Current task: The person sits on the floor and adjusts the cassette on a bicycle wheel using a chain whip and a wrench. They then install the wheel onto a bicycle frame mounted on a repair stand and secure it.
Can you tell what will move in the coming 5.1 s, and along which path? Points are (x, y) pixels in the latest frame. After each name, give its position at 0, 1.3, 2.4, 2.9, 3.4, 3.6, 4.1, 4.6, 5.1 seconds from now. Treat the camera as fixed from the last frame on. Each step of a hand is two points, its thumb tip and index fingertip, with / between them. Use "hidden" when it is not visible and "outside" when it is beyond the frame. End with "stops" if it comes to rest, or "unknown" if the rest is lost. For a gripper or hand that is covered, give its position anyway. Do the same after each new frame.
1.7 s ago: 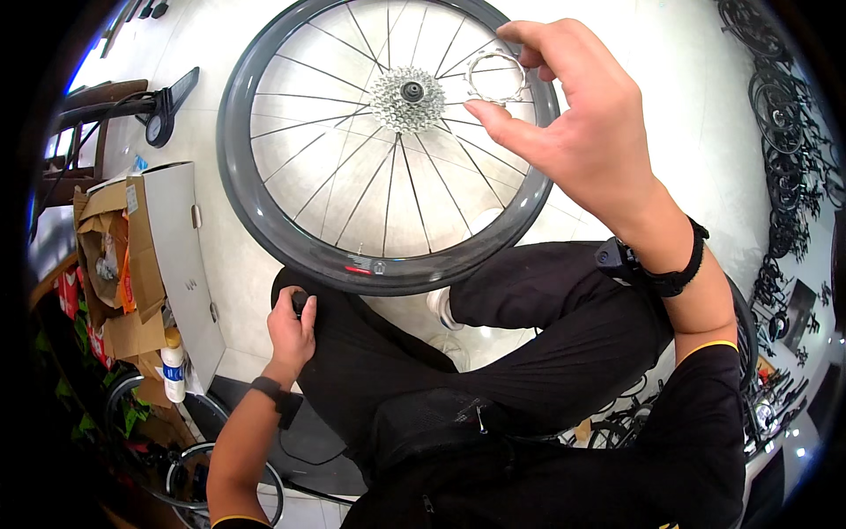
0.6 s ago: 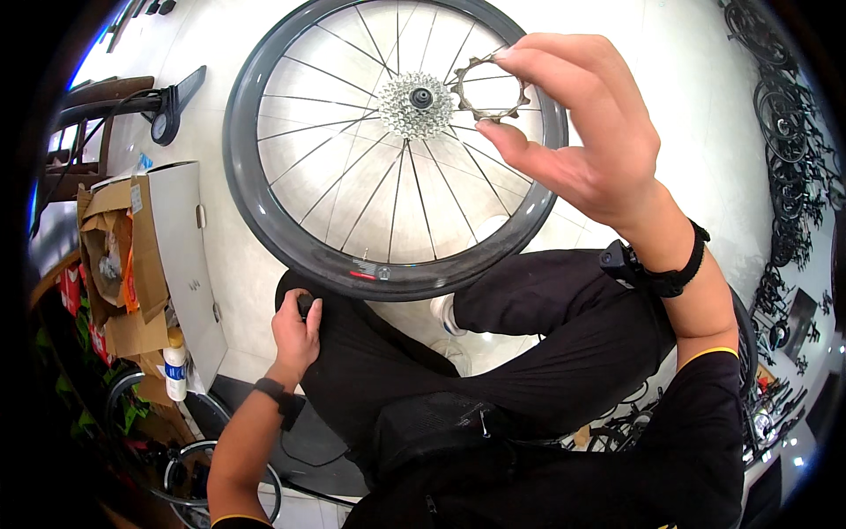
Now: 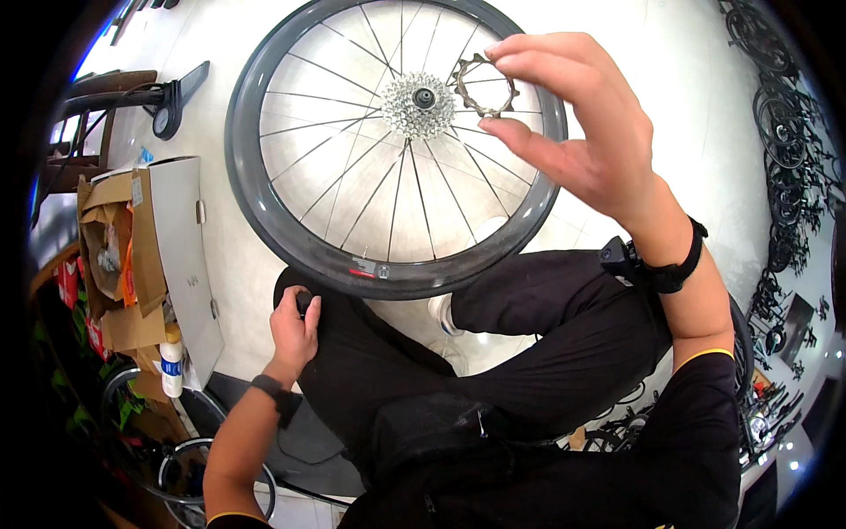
small silver sprocket: (484, 86) (430, 94) (440, 76) (434, 75) (475, 88) (583, 127) (678, 270) (593, 196) (482, 90)
right hand: (500, 118)/(508, 65) (439, 98)/(423, 66) (447, 89)/(441, 57) (440, 89)/(440, 51) (506, 128)/(444, 40) (646, 222)/(530, 59) (700, 345)/(648, 158) (618, 265)/(551, 114) (485, 110)/(479, 72)

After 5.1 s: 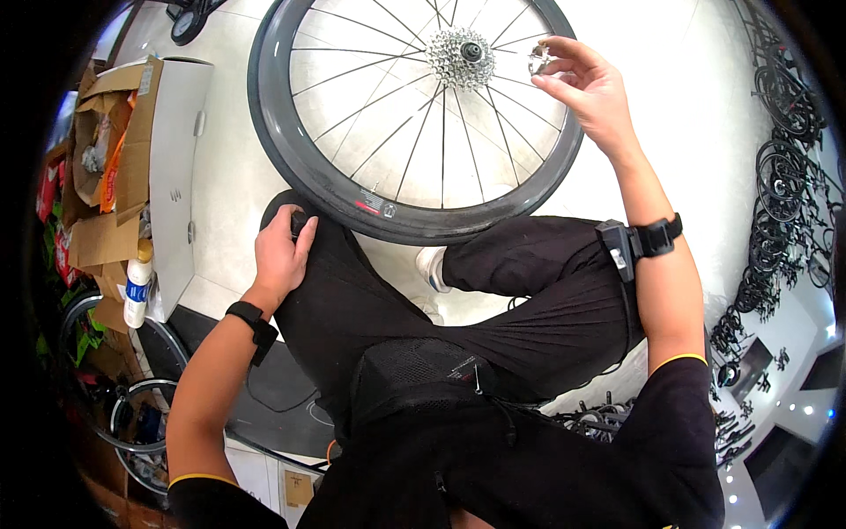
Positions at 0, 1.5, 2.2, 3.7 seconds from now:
small silver sprocket: (539, 60) (495, 49) (490, 47) (473, 54)
right hand: (538, 78)/(540, 43) (492, 56)/(494, 32) (485, 56)/(493, 34) (471, 69)/(479, 43)

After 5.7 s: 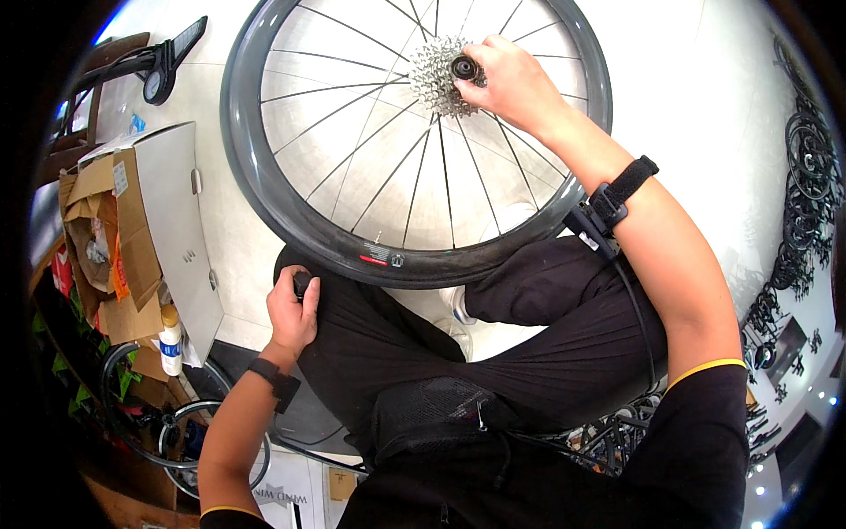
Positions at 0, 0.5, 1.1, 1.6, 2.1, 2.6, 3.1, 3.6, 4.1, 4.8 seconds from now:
black cassette lockring tool: (301, 283) (303, 284) (370, 267) (396, 280) (467, 113) (496, 67) (487, 64) (472, 69) stops
left hand: (316, 279)/(305, 273) (316, 279)/(306, 273) (395, 269)/(367, 239) (423, 288)/(374, 242) (291, 214)/(267, 206) (281, 190)/(274, 185) (280, 199)/(276, 187) (284, 198)/(276, 189) stops
right hand: (464, 82)/(469, 56) (455, 81)/(465, 57) (376, 242)/(385, 214) (412, 285)/(398, 248) (491, 112)/(475, 94) (502, 75)/(505, 62) (504, 70)/(504, 49) (478, 75)/(480, 51) (478, 69)/(479, 49) (481, 74)/(497, 53)

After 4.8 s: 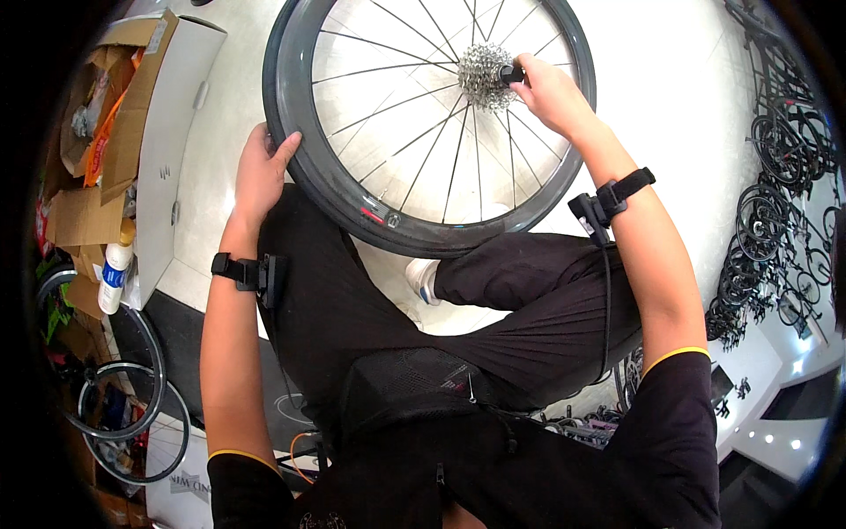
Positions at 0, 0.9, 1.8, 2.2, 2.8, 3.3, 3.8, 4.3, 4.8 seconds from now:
black bicycle wheel with cassette: (447, 95) (447, 95) (447, 100) (448, 98) (449, 81) (466, 84) (538, 157) (403, 335) (286, 353)
black cassette lockring tool: (512, 74) (509, 71) (509, 76) (509, 78) (325, 223) stops
left hand: (298, 133)/(286, 125) (297, 131)/(287, 122) (297, 135)/(285, 127) (300, 135)/(288, 125) (316, 148)/(299, 146) (292, 139)/(298, 146) (441, 290)/(426, 271) (353, 454)/(352, 443) (327, 463)/(328, 454)
right hand: (510, 80)/(526, 69) (499, 72)/(526, 74) (507, 71)/(528, 72) (498, 73)/(519, 85) (650, 225)/(655, 171) (614, 328)/(635, 284) (611, 410)/(634, 370) (672, 389)/(675, 367) (783, 457)/(819, 388)

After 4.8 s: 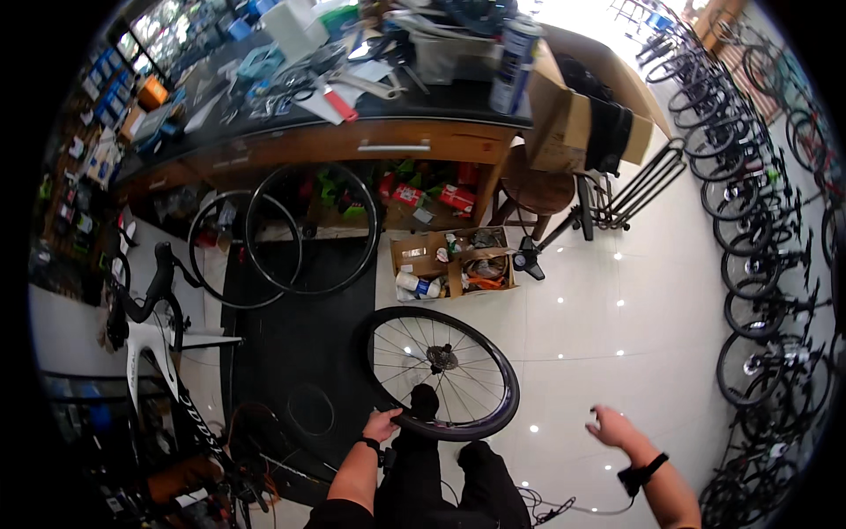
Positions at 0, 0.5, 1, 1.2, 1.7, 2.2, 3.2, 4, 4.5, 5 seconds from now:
large silver adjustable wrench: (364, 83) (364, 83) (359, 83) (374, 82) (466, 306) (475, 373) (461, 376) (468, 364) (461, 370) (454, 373)
left hand: (399, 408)/(396, 409) (412, 417)/(415, 417) (420, 428)/(423, 430) (417, 430)/(421, 432) (399, 384)/(391, 384) (433, 370)/(440, 353) (459, 456)/(475, 429) (450, 454)/(472, 423) (447, 452)/(469, 426) (457, 436)/(456, 413)
right hand: (587, 427)/(594, 412) (423, 130)/(427, 102) (390, 90)/(396, 85) (394, 86)/(401, 81) (507, 333)/(523, 323) (489, 392)/(504, 390) (465, 391)/(469, 401) (479, 372)/(486, 385) (469, 379)/(475, 393) (461, 384)/(463, 398)

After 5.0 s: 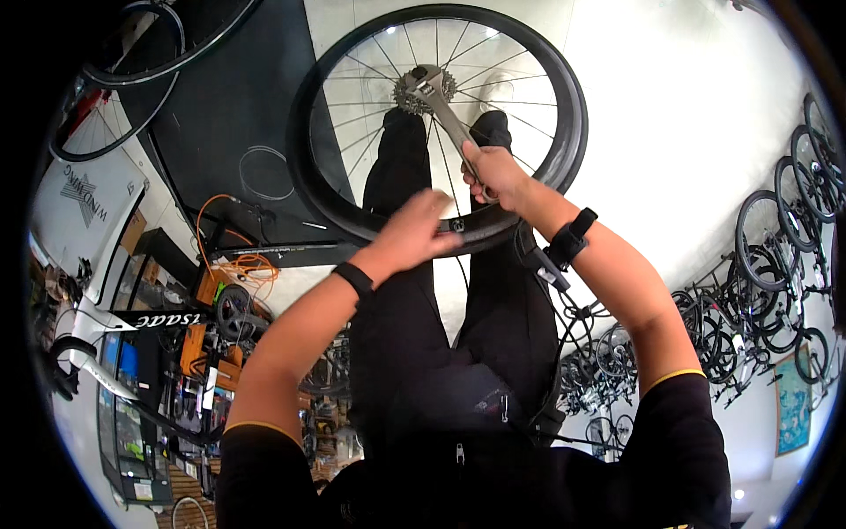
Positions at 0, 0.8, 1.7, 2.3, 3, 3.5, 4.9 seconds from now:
left hand: (455, 242)/(454, 197) (430, 226)/(426, 206) (430, 206)/(419, 204) (441, 204)/(430, 199) (436, 206)/(420, 201) (438, 212)/(421, 213) (436, 214)/(428, 213)

